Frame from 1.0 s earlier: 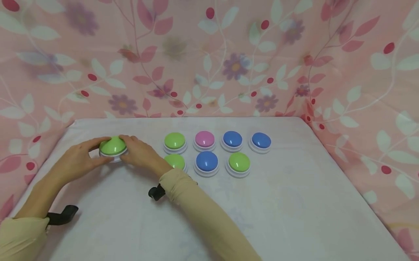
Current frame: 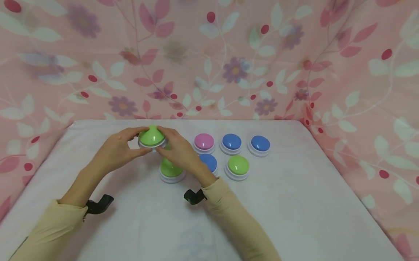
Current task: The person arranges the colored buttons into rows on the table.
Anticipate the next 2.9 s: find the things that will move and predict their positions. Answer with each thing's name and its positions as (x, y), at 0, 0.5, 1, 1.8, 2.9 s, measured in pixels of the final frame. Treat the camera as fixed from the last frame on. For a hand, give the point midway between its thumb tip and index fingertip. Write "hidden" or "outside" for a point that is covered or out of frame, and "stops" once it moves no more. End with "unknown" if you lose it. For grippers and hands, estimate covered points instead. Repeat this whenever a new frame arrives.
green push button with white base: (152, 138) (197, 139) (241, 148) (269, 166) (267, 168)
left hand: (146, 142) (191, 142) (235, 150) (263, 169) (253, 158)
right hand: (154, 138) (200, 140) (245, 149) (272, 167) (273, 161)

